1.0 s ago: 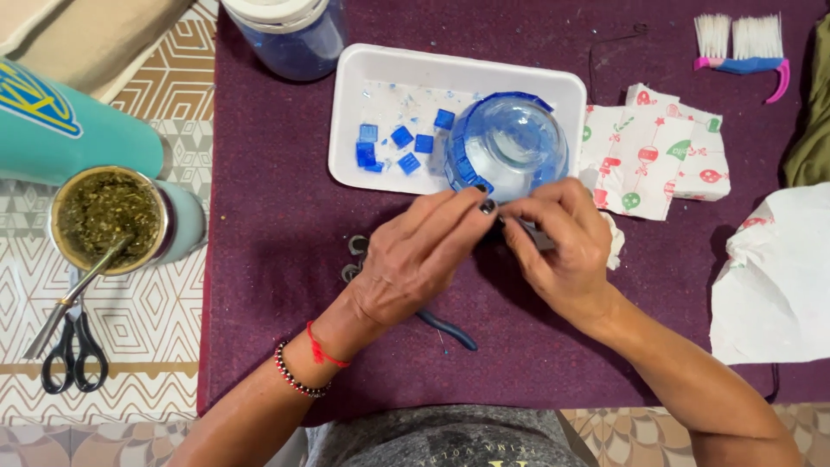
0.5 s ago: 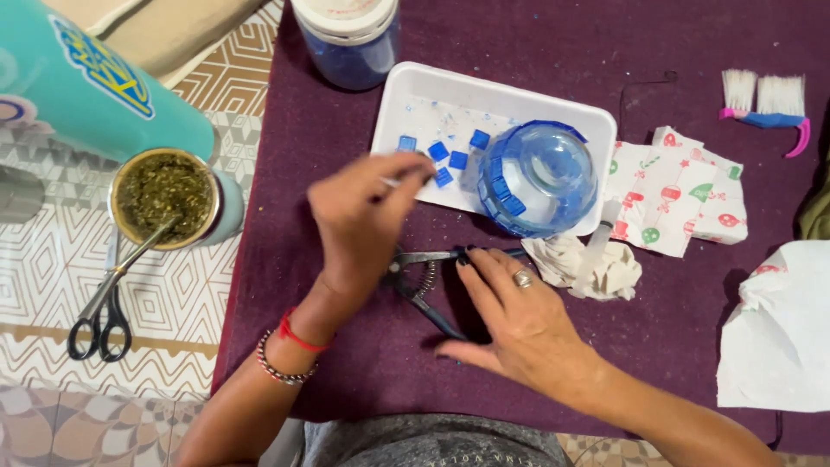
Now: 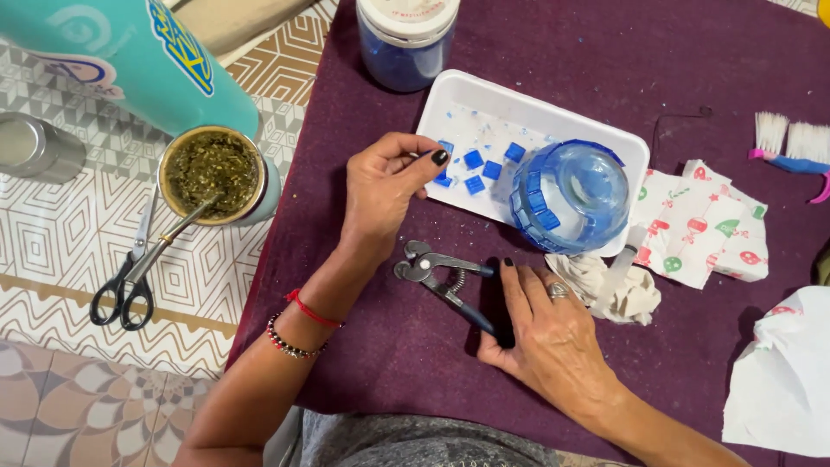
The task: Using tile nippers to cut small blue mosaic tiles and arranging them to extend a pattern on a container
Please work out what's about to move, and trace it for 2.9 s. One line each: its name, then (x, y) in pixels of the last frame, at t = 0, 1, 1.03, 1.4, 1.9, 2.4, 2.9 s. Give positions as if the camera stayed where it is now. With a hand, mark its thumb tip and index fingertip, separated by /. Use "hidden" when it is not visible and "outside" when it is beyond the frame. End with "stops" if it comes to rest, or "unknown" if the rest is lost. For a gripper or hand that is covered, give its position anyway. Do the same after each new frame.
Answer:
tile nippers with dark blue handles: (456, 287) (518, 245) (518, 246) (509, 253) stops
small blue mosaic tile: (445, 153) (479, 183) (480, 184) (487, 196) stops
left hand: (443, 156)/(440, 149) (476, 186)/(477, 172) (477, 188)/(478, 174) (483, 203)/(485, 190) (481, 204)/(485, 189) (481, 202)/(482, 189) (480, 202)/(479, 193)
right hand: (487, 326)/(506, 259) (522, 317)/(491, 284) (521, 318)/(490, 285) (512, 322)/(486, 290) (507, 320)/(482, 297) (503, 317)/(484, 304) (511, 320)/(489, 302)

